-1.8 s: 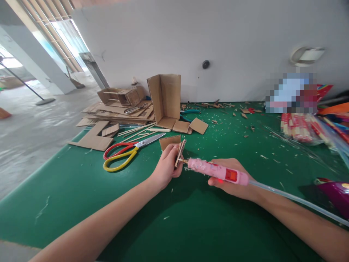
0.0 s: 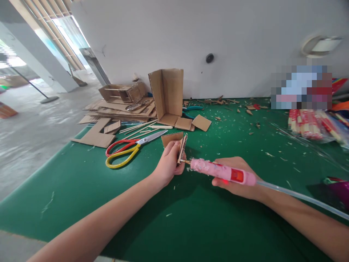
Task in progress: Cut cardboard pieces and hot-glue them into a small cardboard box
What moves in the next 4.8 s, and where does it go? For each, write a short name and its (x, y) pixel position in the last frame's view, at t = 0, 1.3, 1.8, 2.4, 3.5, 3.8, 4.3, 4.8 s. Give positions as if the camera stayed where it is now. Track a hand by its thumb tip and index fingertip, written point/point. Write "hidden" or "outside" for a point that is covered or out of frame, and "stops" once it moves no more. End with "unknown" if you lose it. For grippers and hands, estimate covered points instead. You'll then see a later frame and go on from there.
pink hot glue gun: (222, 172) (226, 151) (232, 137) (251, 130) (239, 141) (236, 144) stops
cardboard piece with black print: (183, 148) (184, 150) (190, 142) (198, 133) (192, 137) stops
right hand: (208, 181)/(223, 181) (213, 160)/(223, 167) (218, 142)/(222, 152) (240, 131)/(233, 142) unknown

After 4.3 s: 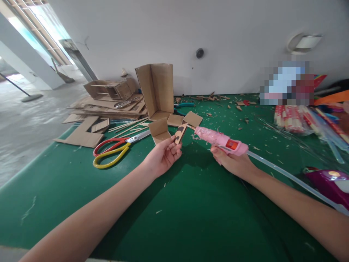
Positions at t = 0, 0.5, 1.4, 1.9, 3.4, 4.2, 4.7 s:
pink hot glue gun: (221, 140) (221, 140) (223, 139) (220, 134) (211, 140) (211, 140) (210, 145)
cardboard piece with black print: (180, 134) (180, 134) (180, 133) (180, 130) (176, 126) (177, 129) (177, 129)
left hand: (174, 138)/(175, 139) (174, 138)/(175, 139) (174, 137)/(176, 137) (175, 131)/(177, 132) (171, 132)/(173, 133) (172, 134)/(173, 136) (172, 135)/(173, 137)
right hand: (208, 148)/(219, 158) (209, 147)/(220, 158) (211, 145)/(220, 155) (211, 137)/(220, 147) (201, 144)/(213, 151) (201, 145)/(210, 150) (199, 149)/(215, 155)

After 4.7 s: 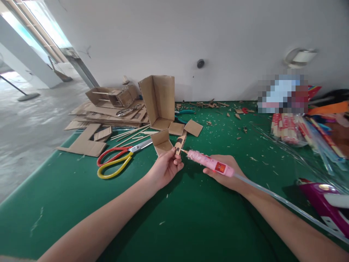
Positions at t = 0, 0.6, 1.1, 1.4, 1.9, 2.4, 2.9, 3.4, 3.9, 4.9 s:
pink hot glue gun: (211, 163) (211, 164) (212, 162) (209, 166) (210, 166) (216, 156) (214, 160) (209, 166) (234, 136) (235, 125)
left hand: (175, 149)/(176, 153) (174, 149)/(175, 153) (175, 150)/(174, 154) (174, 149)/(174, 154) (174, 150)/(174, 153) (176, 150)/(175, 155) (175, 149)/(175, 154) (175, 149)/(174, 155) (176, 147)/(173, 155) (169, 147)/(170, 146)
right hand: (201, 167)/(215, 172) (202, 168)/(215, 174) (202, 169)/(213, 174) (201, 171)/(214, 177) (201, 171)/(214, 177) (206, 163)/(214, 171) (204, 166)/(216, 173) (201, 174)/(216, 178) (227, 140)/(227, 148) (228, 134)/(235, 136)

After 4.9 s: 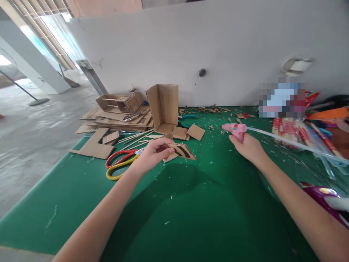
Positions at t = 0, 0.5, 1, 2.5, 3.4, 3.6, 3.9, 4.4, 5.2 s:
pink hot glue gun: (236, 130) (227, 129) (215, 122) (213, 125) stops
cardboard piece with black print: (184, 151) (183, 154) (184, 157) (191, 137) (188, 144) (186, 145) stops
small L-shaped cardboard assembly: (169, 148) (169, 148) (169, 148) (169, 148) (177, 153) stops
left hand: (176, 150)/(176, 149) (176, 152)/(177, 150) (178, 155)/(179, 154) (152, 137)/(155, 128) (171, 148)/(171, 145) (171, 148)/(171, 146) (171, 148)/(171, 147) (171, 148)/(171, 149) (172, 149)/(173, 146)
right hand: (230, 138)/(236, 140) (229, 137)/(230, 142) (217, 131)/(219, 135) (196, 139)/(192, 137) (190, 149)/(192, 148) (190, 150)/(192, 149) stops

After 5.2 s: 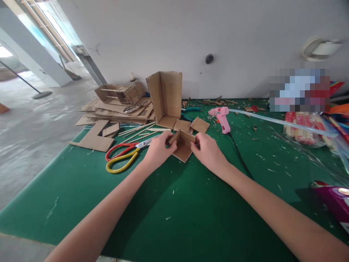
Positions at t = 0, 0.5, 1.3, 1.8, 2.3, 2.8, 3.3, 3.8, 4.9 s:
plain cardboard square: (200, 125) (200, 125) (200, 125) (200, 125) (200, 125) (200, 125) (200, 125) (200, 125) (186, 124)
left hand: (174, 142)/(175, 139) (175, 142)/(177, 141) (174, 142)/(174, 146) (173, 142)/(176, 144) (178, 149)/(175, 131) (179, 157)/(173, 127) (180, 157)/(173, 136) (177, 142)/(173, 130) (171, 139)/(176, 130)
right hand: (194, 143)/(196, 145) (193, 143)/(196, 145) (193, 142)/(195, 146) (191, 141)/(194, 145) (191, 142)/(195, 145) (190, 142)/(195, 147) (190, 143)/(194, 147) (211, 134)/(217, 136) (202, 131)/(193, 130)

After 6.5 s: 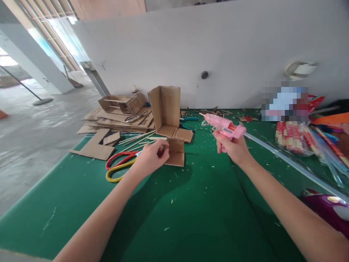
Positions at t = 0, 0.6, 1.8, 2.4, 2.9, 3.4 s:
pink hot glue gun: (224, 127) (199, 157) (191, 163) stops
cardboard piece with black print: (176, 146) (182, 151) stops
small L-shaped cardboard assembly: (173, 157) (179, 164) stops
left hand: (166, 151)/(168, 147) (174, 157)/(172, 151) (178, 164)/(173, 157) (178, 165)/(173, 158) stops
right hand: (213, 134)/(213, 137) (197, 163)/(200, 168) (192, 170)/(198, 173) (193, 171)/(198, 174) (194, 170)/(199, 174) (194, 170)/(201, 176)

